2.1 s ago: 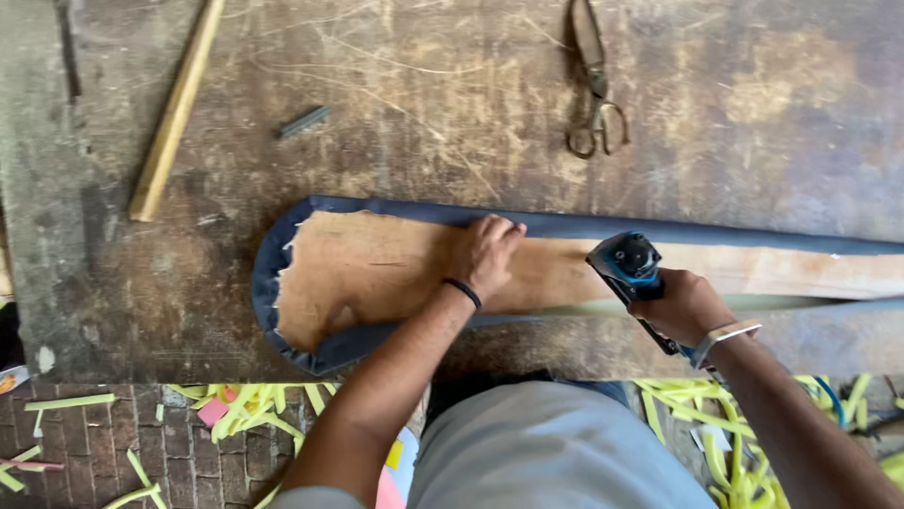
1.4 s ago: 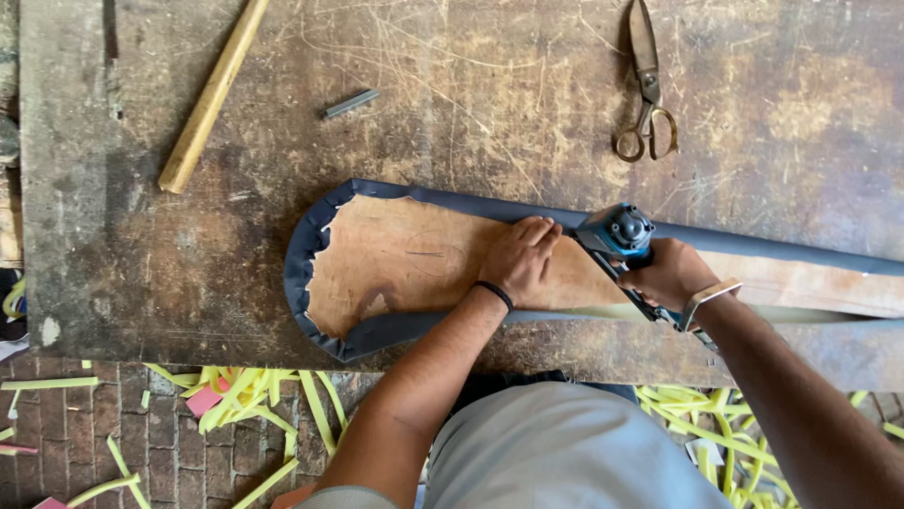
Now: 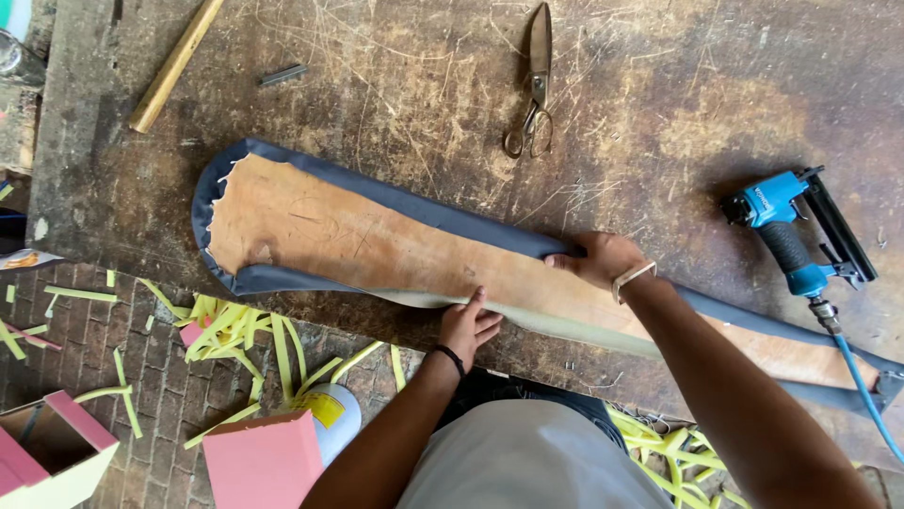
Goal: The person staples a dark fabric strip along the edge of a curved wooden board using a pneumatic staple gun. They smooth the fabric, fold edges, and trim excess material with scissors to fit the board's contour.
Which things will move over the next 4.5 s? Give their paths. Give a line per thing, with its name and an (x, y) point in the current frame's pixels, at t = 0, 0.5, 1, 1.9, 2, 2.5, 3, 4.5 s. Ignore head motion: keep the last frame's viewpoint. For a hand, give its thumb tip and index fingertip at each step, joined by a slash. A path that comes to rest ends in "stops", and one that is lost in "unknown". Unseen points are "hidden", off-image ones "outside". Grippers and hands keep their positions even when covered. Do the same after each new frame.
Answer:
curved wooden board with dark fabric cover: (501, 279) (387, 221) (374, 102) (482, 165) (483, 169) (495, 183) (498, 227) (493, 232)
blue pneumatic staple gun: (794, 226) (794, 226) (794, 226) (724, 153) (725, 162) (778, 254) (798, 304) (790, 290)
large metal scissors: (538, 88) (538, 88) (538, 88) (538, 88) (538, 88) (538, 88) (538, 88) (707, 218)
left hand: (479, 295)/(484, 301) (373, 240)/(373, 264) outside (459, 138)/(448, 145) (459, 135)/(446, 145) (462, 153)/(448, 164) (493, 184)/(487, 185) (590, 173)/(591, 167)
right hand: (543, 267)/(567, 249) (490, 223)/(530, 221) (426, 80)/(460, 40) (686, 203)/(737, 178) (676, 200)/(727, 175) (777, 286)/(792, 279) (792, 324)/(823, 307) (685, 269)/(679, 280)

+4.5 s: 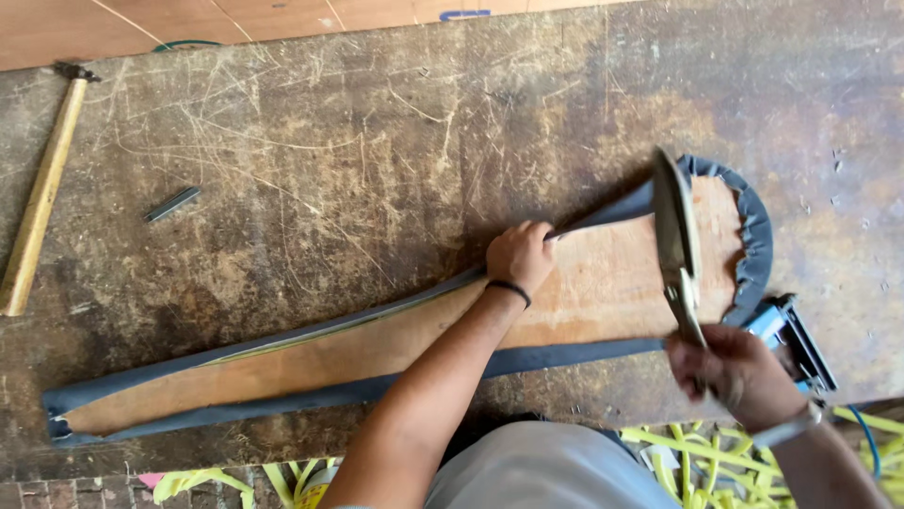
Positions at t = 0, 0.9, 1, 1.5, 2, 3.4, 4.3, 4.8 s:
curved wooden board with dark fabric cover: (459, 318) (467, 316) (467, 310) (461, 314) (470, 306) (440, 305) (450, 296) (430, 324)
large metal scissors: (684, 290) (643, 327) (644, 343) (587, 337) (583, 327) (477, 344) (505, 167) (387, 131)
left hand: (547, 237)/(547, 229) (568, 241)/(574, 242) (520, 247)/(525, 230) (504, 273)/(507, 277) (500, 273)/(504, 274) (387, 290)/(383, 299) (397, 278)/(392, 276) (406, 331)/(396, 312)
right hand: (673, 349)/(667, 353) (645, 368)/(665, 397) (647, 379)/(664, 409) (588, 369)/(613, 396) (581, 367)/(607, 391) (456, 395)/(486, 411) (473, 234)/(503, 245) (432, 318)/(422, 270)

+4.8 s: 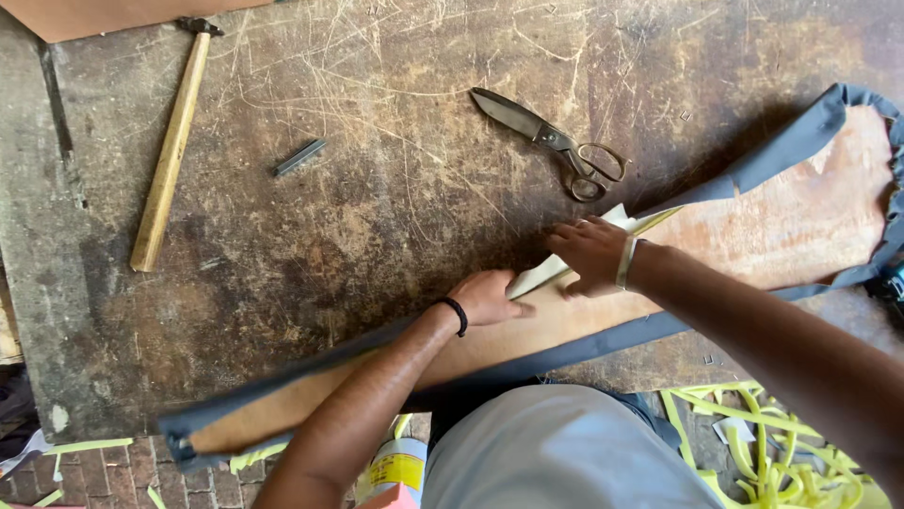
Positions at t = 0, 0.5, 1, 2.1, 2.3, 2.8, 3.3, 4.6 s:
curved wooden board with dark fabric cover: (558, 308) (577, 245) (593, 216) (598, 214) (593, 207) (641, 173) (668, 145) (660, 159)
blue pneumatic staple gun: (890, 294) (890, 294) (890, 294) (890, 294) (890, 294) (890, 294) (890, 294) (709, 217)
left hand: (531, 314)/(513, 296) (546, 282)/(537, 276) (541, 279)/(539, 278) (537, 284)/(520, 282) (537, 280)/(532, 282) (652, 125)/(662, 101) (684, 152)/(682, 89) (648, 165)/(665, 95)
right hand: (567, 301)/(555, 254) (594, 249)/(588, 250) (665, 180)/(646, 176) (665, 200)/(650, 205) (654, 201)/(641, 193) (667, 174)/(649, 171) (671, 163)/(650, 169) (731, 235)/(739, 212)

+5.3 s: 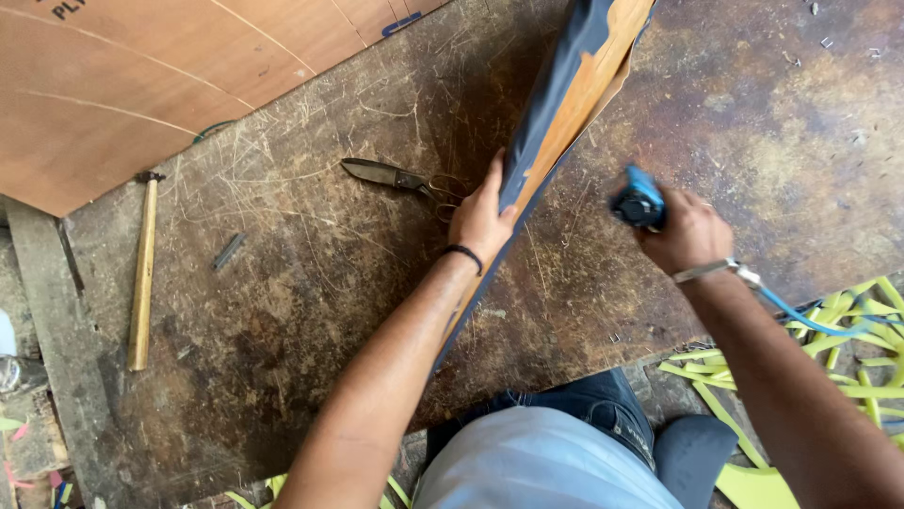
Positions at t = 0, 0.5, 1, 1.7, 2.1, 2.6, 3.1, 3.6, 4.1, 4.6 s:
curved wooden board with dark fabric cover: (516, 205) (501, 211) (477, 226) (474, 217) (467, 192) (463, 194) (466, 201) (479, 207) (477, 218) (486, 214)
blue pneumatic staple gun: (650, 208) (662, 207) (662, 207) (662, 207) (662, 207) (662, 207) (662, 207) (613, 186) (535, 208) (530, 246)
left hand: (515, 206)/(496, 144) (494, 194)/(485, 154) (451, 262)/(449, 220) (490, 211)/(475, 151) (489, 144)/(465, 96) (442, 197)/(445, 159) (455, 210)/(435, 150) (475, 225)/(446, 163) (484, 223)/(455, 161) (475, 255)/(451, 199)
right hand: (635, 226)/(653, 192) (497, 214)/(492, 214) (514, 213)/(499, 212) (491, 211)/(479, 212) (484, 189)/(483, 189) (484, 186)/(477, 200) (539, 214)/(553, 201) (585, 208)/(604, 209) (534, 237)/(550, 231) (524, 274)/(540, 274)

